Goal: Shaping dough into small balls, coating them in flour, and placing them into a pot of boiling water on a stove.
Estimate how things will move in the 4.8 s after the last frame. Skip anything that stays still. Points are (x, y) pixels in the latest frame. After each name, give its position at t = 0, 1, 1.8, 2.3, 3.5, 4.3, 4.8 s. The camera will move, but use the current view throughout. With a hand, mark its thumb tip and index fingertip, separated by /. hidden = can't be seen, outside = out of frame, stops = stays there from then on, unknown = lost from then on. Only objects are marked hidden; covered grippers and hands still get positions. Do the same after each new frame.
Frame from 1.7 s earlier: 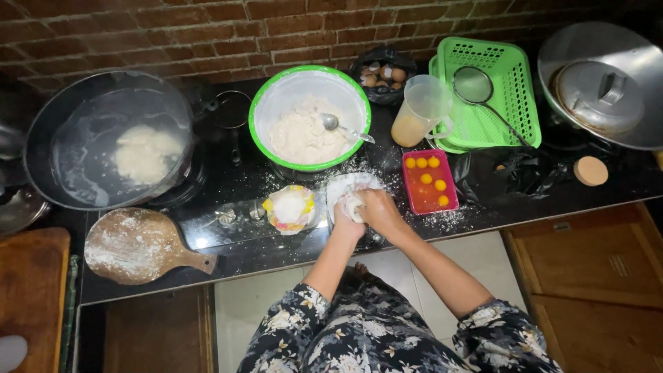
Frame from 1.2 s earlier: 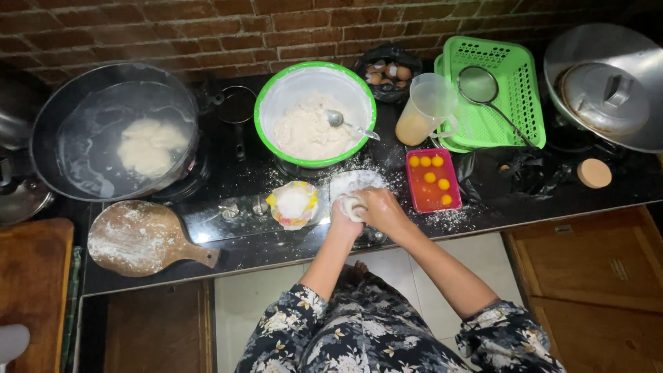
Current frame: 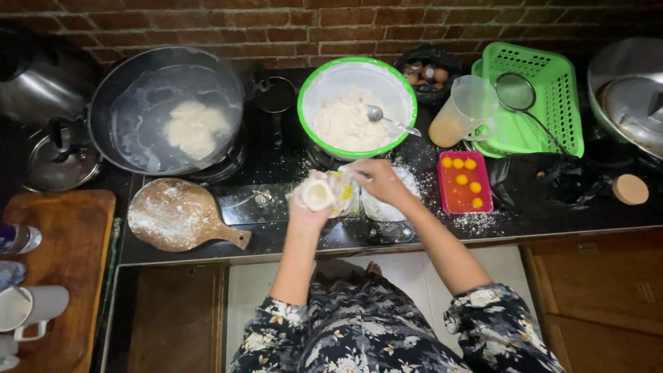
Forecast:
piece of white dough: (316, 194) (299, 194) (387, 181) (382, 190) (390, 189) (385, 198) (387, 199)
left hand: (314, 178)/(320, 177) (289, 178)/(293, 170) (368, 150)/(382, 147) (378, 168)/(390, 169) (389, 181)/(397, 186) (385, 178)/(395, 185) (384, 174)/(395, 183)
right hand: (351, 177)/(345, 170) (325, 190)/(326, 191) (390, 179)/(385, 164) (388, 195)/(383, 184) (400, 194)/(386, 175) (392, 201)/(390, 201) (392, 198)/(394, 203)

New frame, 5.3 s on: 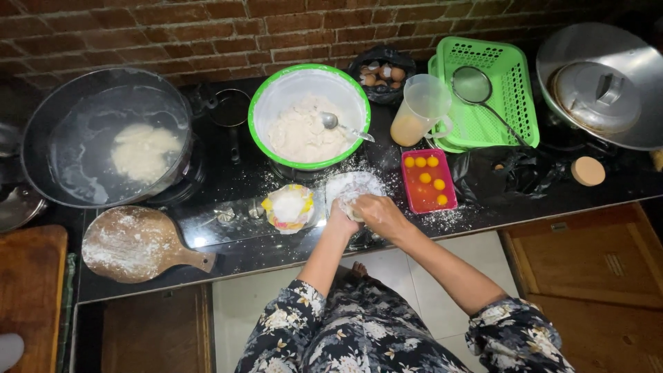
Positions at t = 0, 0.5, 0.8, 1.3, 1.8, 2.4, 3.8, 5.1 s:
piece of white dough: (350, 208) (359, 192) (351, 205) (351, 208) (352, 210) (356, 202) (354, 216) (344, 211)
left hand: (347, 180)/(359, 190) (341, 177)/(360, 176) (342, 181)/(360, 179) (341, 182)/(358, 181) (343, 185)/(358, 183) (337, 181)/(350, 180) (352, 197)/(360, 195) (340, 194)/(345, 192)
right hand: (359, 211)/(360, 214) (367, 196)/(356, 177) (361, 209)/(353, 197) (358, 213)/(355, 204) (360, 210)/(361, 209) (362, 204)/(352, 190) (359, 216)/(359, 212) (349, 127)/(350, 123)

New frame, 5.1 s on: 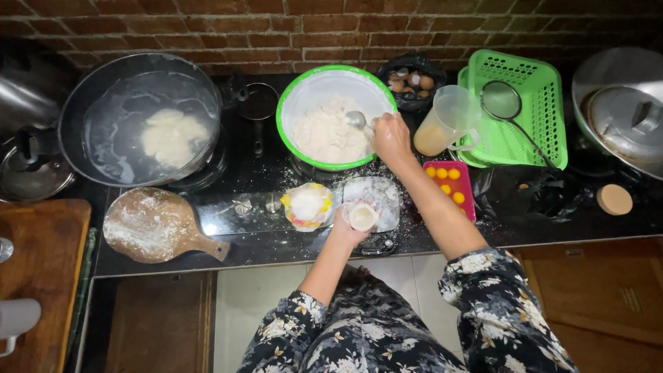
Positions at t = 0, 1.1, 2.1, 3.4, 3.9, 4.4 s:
piece of white dough: (362, 217) (390, 208) (391, 210) (391, 207) (392, 202) (393, 194)
metal spoon: (367, 126) (465, 195) (453, 200) (445, 198) (444, 194) (448, 188)
egg yolk: hidden hidden (444, 190) (436, 185) (435, 181) (438, 175)
left hand: (359, 199)/(364, 197) (386, 193)/(393, 190) (386, 195)/(394, 192) (384, 194)/(393, 191) (385, 191)/(393, 187) (378, 187)/(392, 184)
right hand: (374, 134)/(377, 130) (470, 213)/(472, 205) (457, 212)/(460, 209) (448, 209)/(451, 205) (447, 207)/(452, 202) (452, 201)/(456, 194)

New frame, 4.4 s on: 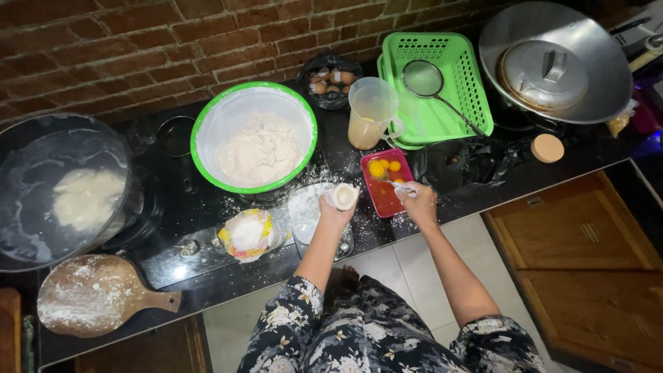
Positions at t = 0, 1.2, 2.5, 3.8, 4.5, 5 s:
piece of white dough: (344, 196) (350, 187) (361, 184) (348, 194) (350, 193) (361, 190)
metal spoon: (390, 180) (397, 171) (387, 175) (384, 199) (391, 187) (394, 180)
egg yolk: (377, 169) (382, 160) (361, 183) (347, 194) (349, 193) (360, 190)
left hand: (327, 193)/(340, 186) (337, 183)/(347, 178) (350, 172)/(360, 168) (334, 190)/(347, 183) (336, 187)/(348, 181) (348, 180)/(359, 176)
right hand: (397, 192)/(399, 184) (407, 185)/(408, 176) (405, 192)/(402, 189) (389, 210)/(393, 204) (400, 201)/(403, 193) (405, 195)/(405, 189)

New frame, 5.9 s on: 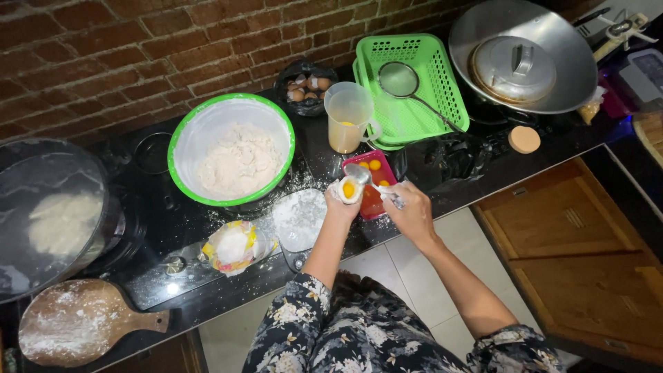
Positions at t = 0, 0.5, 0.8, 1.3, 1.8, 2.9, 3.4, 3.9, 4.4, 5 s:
piece of white dough: (349, 191) (334, 198) (321, 204) (313, 217) (310, 227) (278, 245) (238, 252) (208, 256) (218, 256) (221, 258)
metal spoon: (372, 183) (383, 181) (380, 196) (373, 202) hidden (367, 210) stops
egg yolk: (348, 190) (334, 198) (321, 204) (313, 217) (310, 227) (281, 245) (237, 255) (207, 260) (217, 260) (226, 258)
left hand: (337, 181)/(347, 177) (321, 193)/(333, 186) (311, 204)/(322, 195) (301, 213)/(314, 204) (296, 225)/(311, 219) (274, 229)/(289, 219) (226, 239)/(238, 228) (193, 247)/(207, 233) (201, 248)/(215, 235) (213, 243)/(226, 231)
right hand: (385, 199)/(385, 191) (392, 198)/(391, 186) (390, 214)/(391, 202) (380, 212)/(382, 205) (334, 239)/(322, 208) (284, 238)/(276, 229) (253, 223)/(247, 218) (223, 245)/(229, 251) (236, 238)/(235, 236) (221, 247)/(214, 241)

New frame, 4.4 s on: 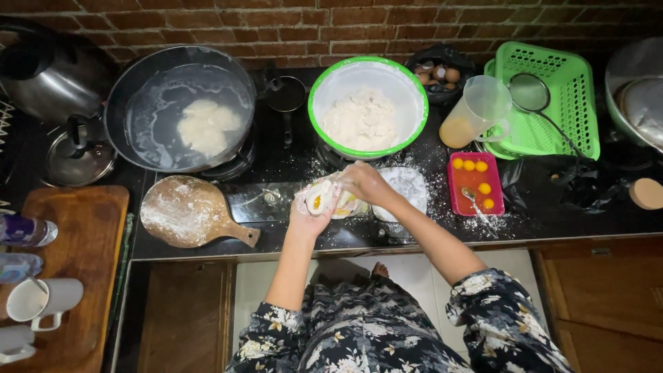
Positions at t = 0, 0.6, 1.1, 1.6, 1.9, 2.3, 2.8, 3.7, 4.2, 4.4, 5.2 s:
piece of white dough: (319, 199) (328, 200) (333, 200) (334, 201) (334, 202) (335, 200) (331, 198) (337, 197) (306, 196) (308, 196) (322, 198)
egg yolk: (317, 202) (326, 203) (332, 203) hidden hidden hidden hidden hidden hidden hidden hidden
left hand: (309, 186)/(322, 180) (321, 186)/(334, 179) (327, 188)/(335, 183) (332, 187)/(336, 182) (332, 187)/(335, 184) (335, 183)/(333, 182) (336, 183)/(337, 181) (331, 186)/(340, 180) (298, 186)/(308, 177) (300, 187)/(310, 177) (314, 187)/(326, 181)
right hand: (343, 188)/(343, 185) (339, 188)/(333, 181) (342, 200)/(332, 184) (340, 201)/(335, 193) (339, 209)/(332, 196) (337, 211)/(332, 202) (330, 208)/(329, 203) (344, 195)/(336, 182) (330, 191)/(336, 195) (332, 198)/(339, 197) (334, 187)/(329, 181)

